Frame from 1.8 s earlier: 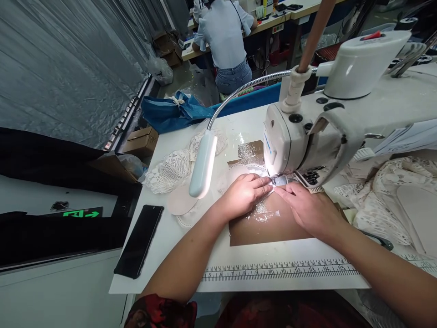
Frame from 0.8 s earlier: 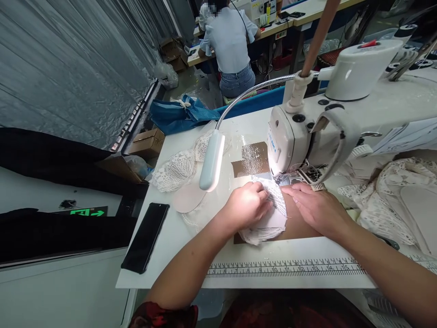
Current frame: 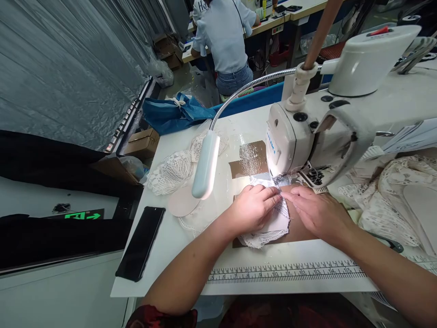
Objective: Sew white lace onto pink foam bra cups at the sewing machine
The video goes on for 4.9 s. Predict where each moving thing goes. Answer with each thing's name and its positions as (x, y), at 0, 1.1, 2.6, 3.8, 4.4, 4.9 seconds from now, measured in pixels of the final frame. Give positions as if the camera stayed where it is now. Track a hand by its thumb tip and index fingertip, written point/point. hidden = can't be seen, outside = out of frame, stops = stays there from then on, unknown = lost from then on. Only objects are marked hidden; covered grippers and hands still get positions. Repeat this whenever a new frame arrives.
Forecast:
pink foam bra cup with white lace: (268, 214) (264, 202) (252, 184) stops

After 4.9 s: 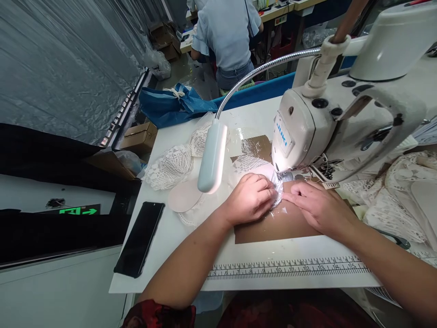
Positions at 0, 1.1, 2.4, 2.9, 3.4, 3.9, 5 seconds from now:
pink foam bra cup with white lace: (257, 177) (256, 173) (254, 170) (256, 169) (240, 166) stops
pink foam bra cup with white lace: (188, 200) (188, 200) (188, 200) (188, 200) (193, 202) (272, 298) (278, 228)
left hand: (276, 201)/(278, 196) (278, 196)/(280, 184) (273, 190)/(276, 181) (256, 175)/(258, 166) (179, 201)/(176, 206) (241, 268)/(239, 238) (275, 198)/(260, 192)
right hand: (300, 200)/(280, 197) (302, 197)/(283, 190) (302, 193)/(282, 186) (295, 198)/(285, 192) (297, 202)/(286, 201) (301, 201)/(289, 194) (298, 213)/(296, 223)

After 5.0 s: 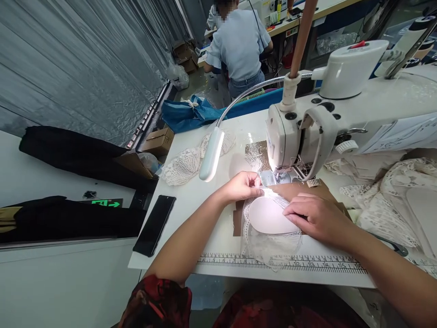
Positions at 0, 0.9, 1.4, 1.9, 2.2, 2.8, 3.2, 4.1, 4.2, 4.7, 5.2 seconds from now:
pink foam bra cup with white lace: (271, 224) (278, 220) (268, 209) (264, 208) (262, 207) (262, 206) (261, 203) (262, 200) (262, 200) (262, 193) (260, 183)
left hand: (269, 196)/(257, 190) (277, 203)/(277, 189) (267, 194)/(275, 182) (277, 210)/(273, 197) (273, 207)/(270, 197) (272, 205)/(274, 195) (271, 200)/(273, 189) (268, 198)/(277, 188) (268, 198)/(278, 187) (269, 193)/(277, 182) (269, 197)/(274, 185)
right hand: (290, 211)/(289, 221) (286, 199)/(281, 189) (285, 196)/(279, 185) (296, 195)/(282, 191) (296, 198)/(280, 195) (292, 195)/(279, 191) (293, 195)/(278, 191) (291, 195)/(279, 186) (291, 195)/(278, 186) (294, 197)/(278, 189) (295, 195)/(277, 184)

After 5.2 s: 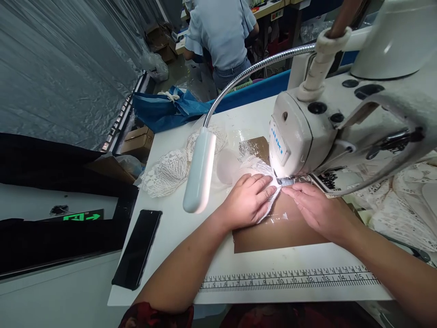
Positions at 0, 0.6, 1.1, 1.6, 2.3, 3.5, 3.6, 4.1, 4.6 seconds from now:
left hand: (272, 204)/(277, 189) (269, 200)/(262, 206) (273, 212)/(279, 196) (272, 212)/(280, 197) (275, 209)/(279, 190) (271, 217)/(283, 211) (271, 218)/(283, 214) (273, 218)/(283, 214) (274, 205)/(280, 190)
right hand: (301, 199)/(279, 188) (302, 201)/(281, 193) (304, 205)/(281, 196) (304, 207)/(282, 198) (303, 197)/(282, 188) (310, 212)/(286, 213) stops

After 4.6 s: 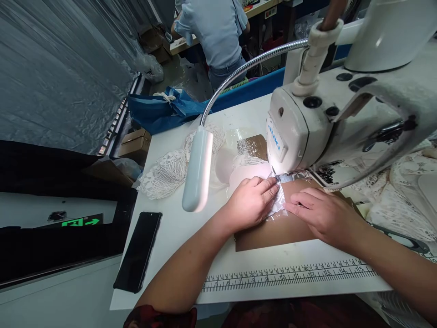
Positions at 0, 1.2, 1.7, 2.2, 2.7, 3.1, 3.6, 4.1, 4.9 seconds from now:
pink foam bra cup with white lace: (255, 182) (252, 183) (259, 198) (259, 197) (259, 193) (257, 192) (256, 190) (254, 184) (246, 176)
left hand: (274, 202)/(280, 187) (272, 201)/(266, 184) (282, 208)/(280, 190) (282, 205)/(282, 186) (273, 206)/(273, 210) (280, 208)/(270, 212) (279, 208)/(280, 189) (269, 201)/(278, 187) (270, 191)/(266, 175)
right hand: (309, 211)/(287, 210) (305, 197)/(286, 191) (303, 205)/(287, 202) (299, 205)/(287, 201) (301, 198)/(284, 191) (291, 204)/(289, 206) (293, 206)/(286, 205) (292, 208)/(284, 203) (287, 206)/(276, 192)

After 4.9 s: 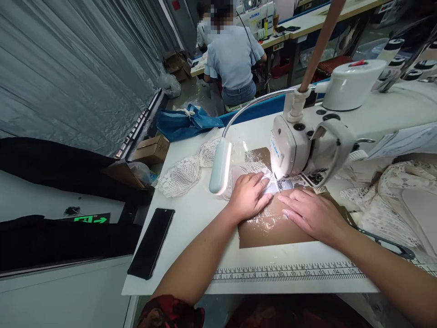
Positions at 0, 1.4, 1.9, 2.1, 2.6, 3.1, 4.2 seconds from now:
pink foam bra cup with white lace: (251, 181) (240, 200) (256, 222) (250, 219) (261, 235) (269, 243) (281, 241)
dark thread snips: (392, 247) (392, 247) (392, 247) (392, 247) (317, 235) (271, 200) (290, 208)
left hand: (272, 195)/(269, 181) (248, 211)/(251, 212) (251, 224)/(252, 204) (241, 203)/(245, 192) (260, 212)/(260, 210) unknown
right hand: (286, 209)/(278, 197) (379, 275)/(359, 257) unknown

